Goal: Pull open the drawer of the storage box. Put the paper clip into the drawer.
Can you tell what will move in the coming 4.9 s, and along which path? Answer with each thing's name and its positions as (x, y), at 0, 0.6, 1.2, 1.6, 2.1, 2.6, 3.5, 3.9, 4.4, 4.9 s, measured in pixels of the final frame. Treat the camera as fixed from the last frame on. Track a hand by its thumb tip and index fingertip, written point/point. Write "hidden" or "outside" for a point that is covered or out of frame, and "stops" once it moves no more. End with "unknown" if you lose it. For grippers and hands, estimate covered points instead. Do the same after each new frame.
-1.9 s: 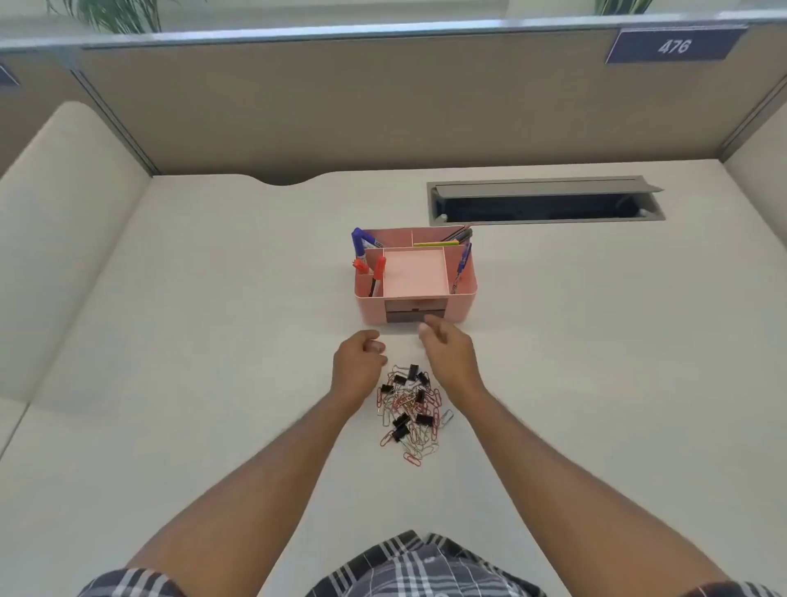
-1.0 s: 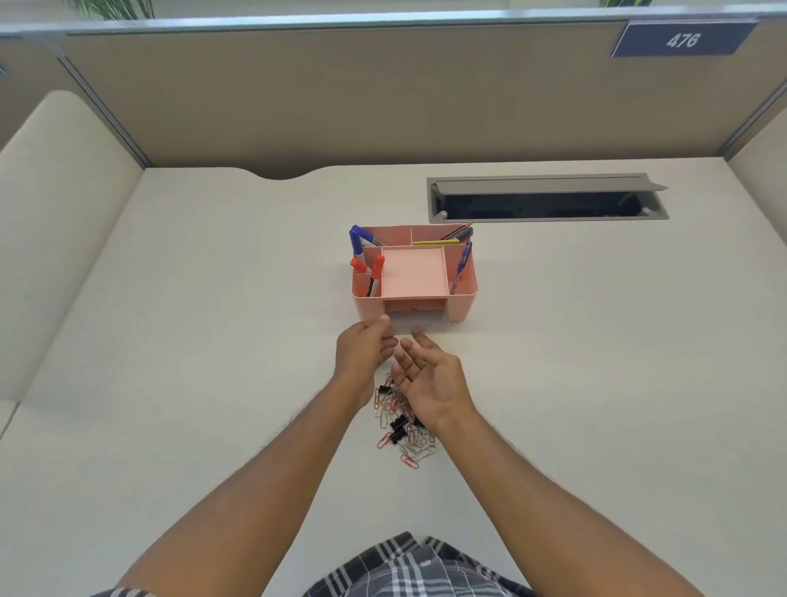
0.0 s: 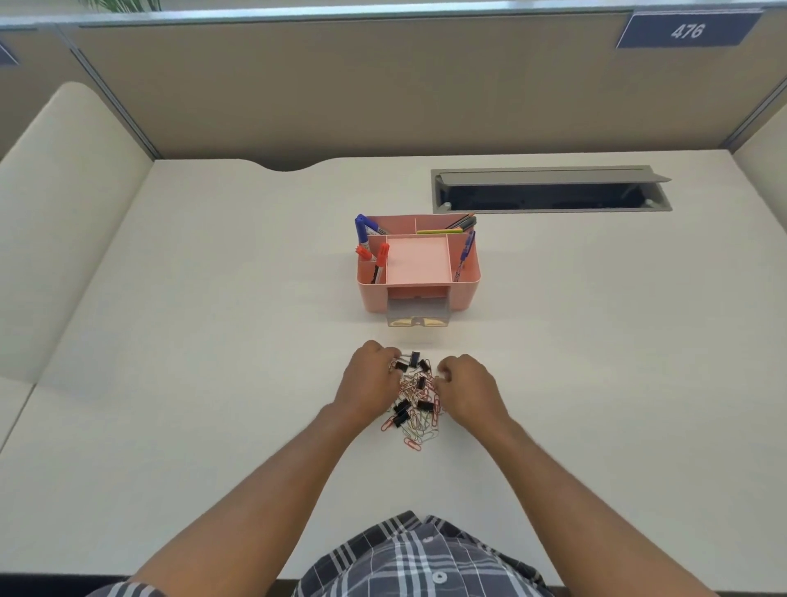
left hand: (396, 366)/(396, 349) (381, 374)/(393, 354) (395, 377)/(393, 383) (387, 374)/(391, 380) (372, 370)/(378, 363) (386, 375)/(387, 383) (399, 303)/(409, 301) (396, 362)/(401, 355) (397, 373)/(408, 364) (388, 382)/(391, 379)
right hand: (438, 377)/(441, 371) (442, 376)/(435, 380) (442, 373)/(440, 376) (442, 373)/(440, 376) (442, 372)/(440, 376) (443, 377)/(440, 376) (438, 294)/(426, 293) (437, 357)/(431, 351) (447, 371)/(441, 367) (439, 357)/(443, 363)

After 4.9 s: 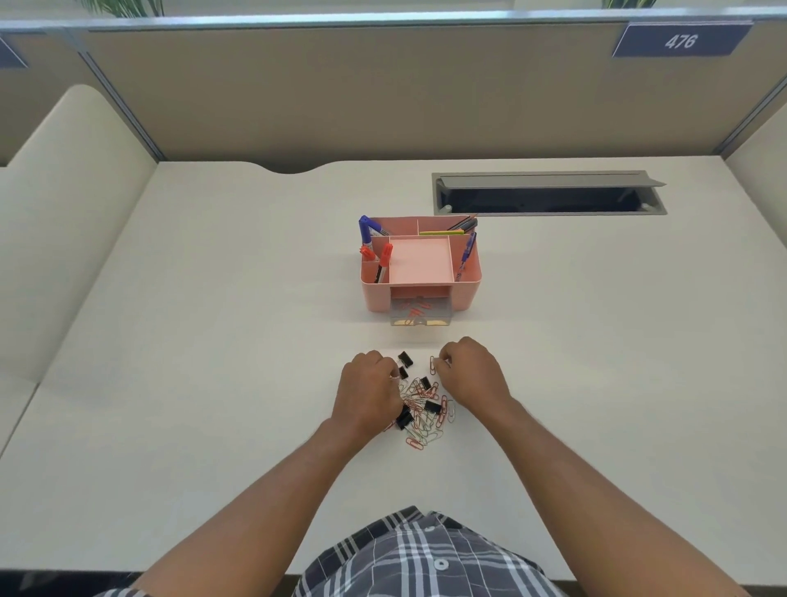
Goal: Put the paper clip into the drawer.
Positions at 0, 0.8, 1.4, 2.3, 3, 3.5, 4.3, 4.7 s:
left hand: (391, 380)/(393, 377) (391, 381)/(391, 385) (392, 382)/(392, 391) (397, 306)/(403, 308) (389, 302)/(402, 299) (373, 392)/(371, 391) (378, 386)/(377, 396) (382, 355)/(389, 356)
right hand: (441, 356)/(445, 362) (431, 367)/(424, 371) (428, 383)/(420, 383) (437, 295)/(433, 297) (451, 294)/(434, 289) (418, 389)/(408, 385) (411, 385)/(409, 391) (431, 341)/(420, 338)

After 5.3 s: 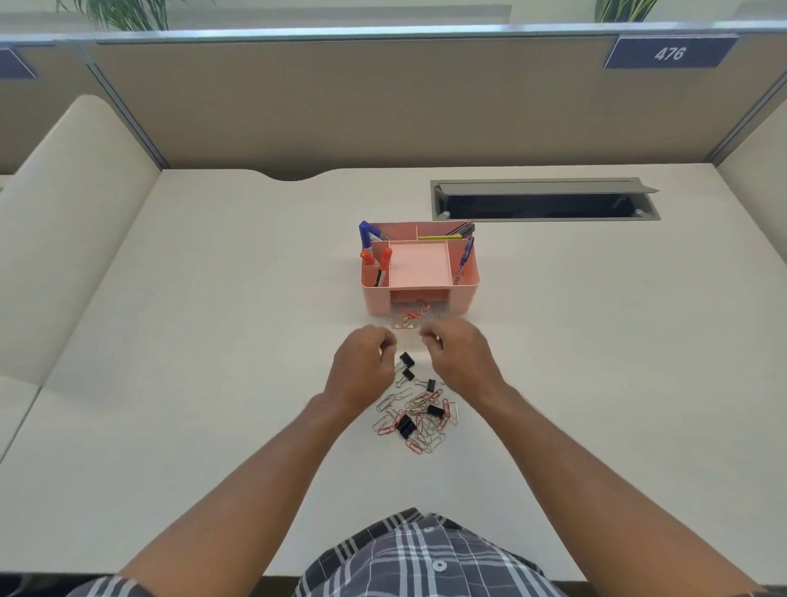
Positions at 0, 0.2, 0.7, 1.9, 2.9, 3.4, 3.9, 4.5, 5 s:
left hand: (389, 347)/(392, 348) (380, 402)/(378, 393) (378, 404)/(377, 407) (400, 356)/(406, 359) (397, 399)/(399, 403) (402, 340)/(406, 342) (400, 315)/(410, 315) (411, 396)/(407, 394) (403, 395)/(406, 400)
right hand: (429, 335)/(423, 337) (417, 377)/(416, 379) (415, 394)/(411, 393) (450, 349)/(440, 349) (439, 392)/(427, 390) (439, 334)/(429, 331) (443, 310)/(433, 311) (446, 397)/(444, 399) (463, 407)/(455, 401)

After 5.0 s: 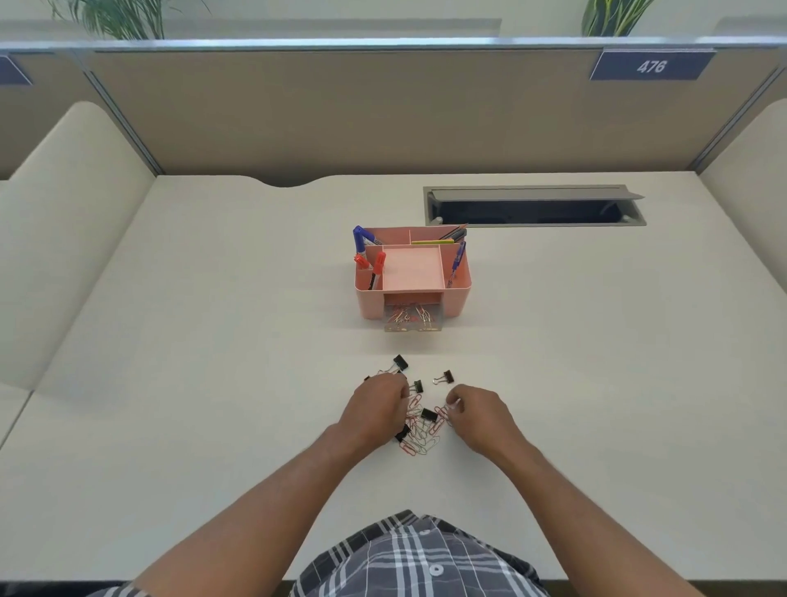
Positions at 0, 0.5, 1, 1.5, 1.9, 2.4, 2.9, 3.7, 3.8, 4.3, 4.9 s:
silver paper clip: hidden (437, 408) (437, 373) (420, 312) hidden hidden hidden hidden hidden hidden hidden
black binder clip: (429, 415) (429, 415) (429, 415) (429, 415) (429, 415) (429, 415) (426, 414) (433, 391) (431, 391) (425, 389) (424, 383)
left hand: (397, 397)/(399, 402) (406, 396)/(403, 404) (402, 392)/(397, 403) (405, 306)/(404, 309) (404, 394)/(405, 391) (408, 439)/(408, 406) (410, 425)/(410, 420) (394, 395)/(402, 393) (394, 394)/(400, 393) (387, 394)/(389, 395) (398, 381)/(402, 390)
right hand: (456, 408)/(448, 403) (445, 412)/(448, 418) (445, 371)/(446, 378) (429, 303)/(426, 305) (434, 413)/(429, 392) (433, 419)/(434, 408) (432, 419)/(434, 416) (435, 398)/(437, 396) (434, 400)/(435, 397) (429, 403)/(431, 400) (430, 397)/(424, 387)

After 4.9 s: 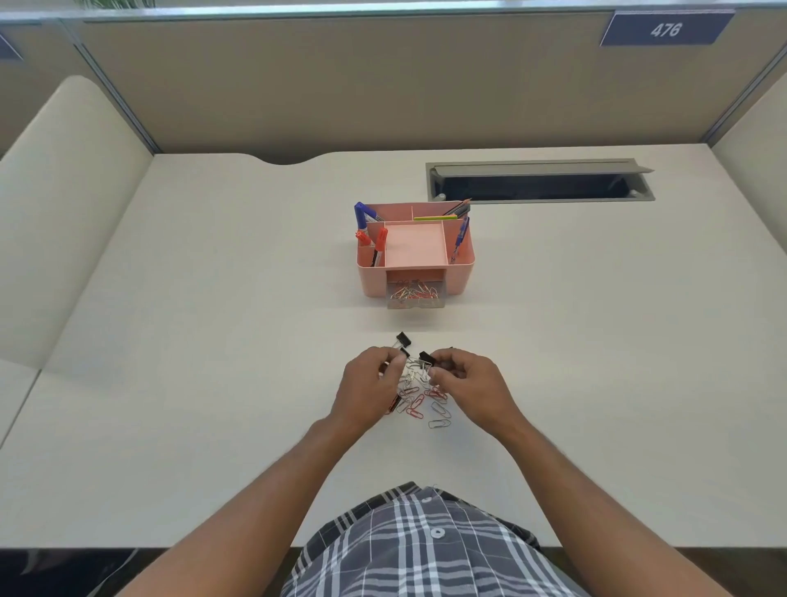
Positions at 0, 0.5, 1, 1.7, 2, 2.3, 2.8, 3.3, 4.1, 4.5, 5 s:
silver paper clip: hidden (419, 371) (417, 364) (439, 368) (433, 333) (430, 288) hidden hidden hidden hidden hidden
black binder clip: (427, 358) (418, 353) (412, 348) (382, 353) stops
left hand: (401, 357)/(405, 366) (414, 361)/(421, 351) (412, 356)/(411, 350) (376, 358)/(386, 355) (374, 355)/(379, 344) (380, 385)/(378, 369) (385, 388)/(385, 378) (398, 398)/(397, 393) (383, 374)/(391, 377) (398, 294)/(401, 304) (412, 388)/(415, 372)
right hand: (432, 372)/(427, 363) (430, 361)/(418, 350) (421, 362)/(419, 362) (447, 364)/(444, 364) (442, 331)/(439, 331) (440, 284)/(431, 284) (426, 348)/(419, 351) (430, 387)/(419, 384) (436, 369)/(434, 376) (443, 286)/(438, 297) (443, 379)/(433, 367)

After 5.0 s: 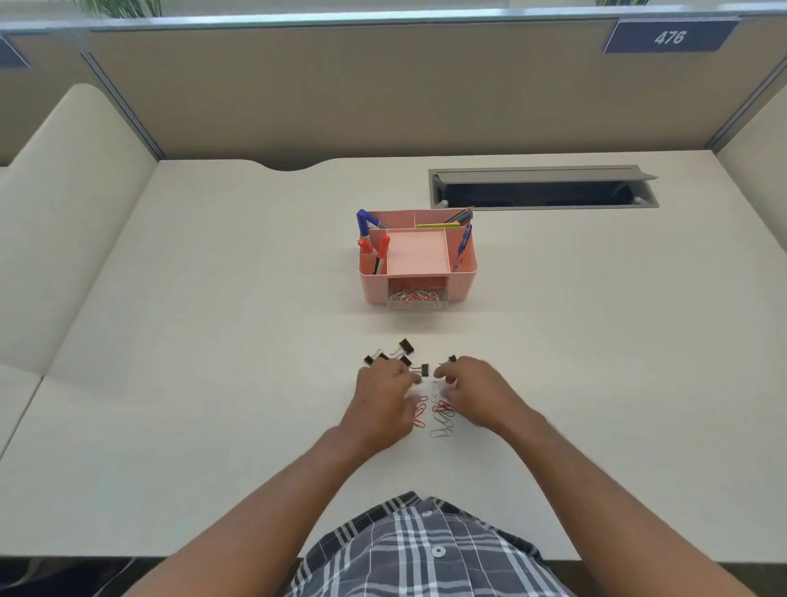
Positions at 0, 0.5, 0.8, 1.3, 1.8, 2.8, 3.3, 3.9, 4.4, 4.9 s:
small bunch of paper clips: hidden hidden hidden (439, 395) (439, 395) (438, 390) (421, 289) hidden hidden hidden
left hand: (414, 397)/(417, 381) (402, 402)/(409, 403) (402, 399)/(408, 399) (400, 314)/(403, 322) (411, 368)/(418, 362) (411, 400)/(409, 403) (399, 294)/(399, 302) (399, 406)/(400, 398) (387, 432)/(403, 426) (393, 412)/(405, 415)
right hand: (445, 387)/(435, 375) (442, 398)/(437, 398) (442, 395)/(441, 399) (440, 307)/(430, 308) (445, 354)/(437, 346) (447, 390)/(439, 389) (436, 289)/(427, 290) (447, 424)/(452, 397) (430, 410)/(425, 393) (443, 400)/(431, 393)

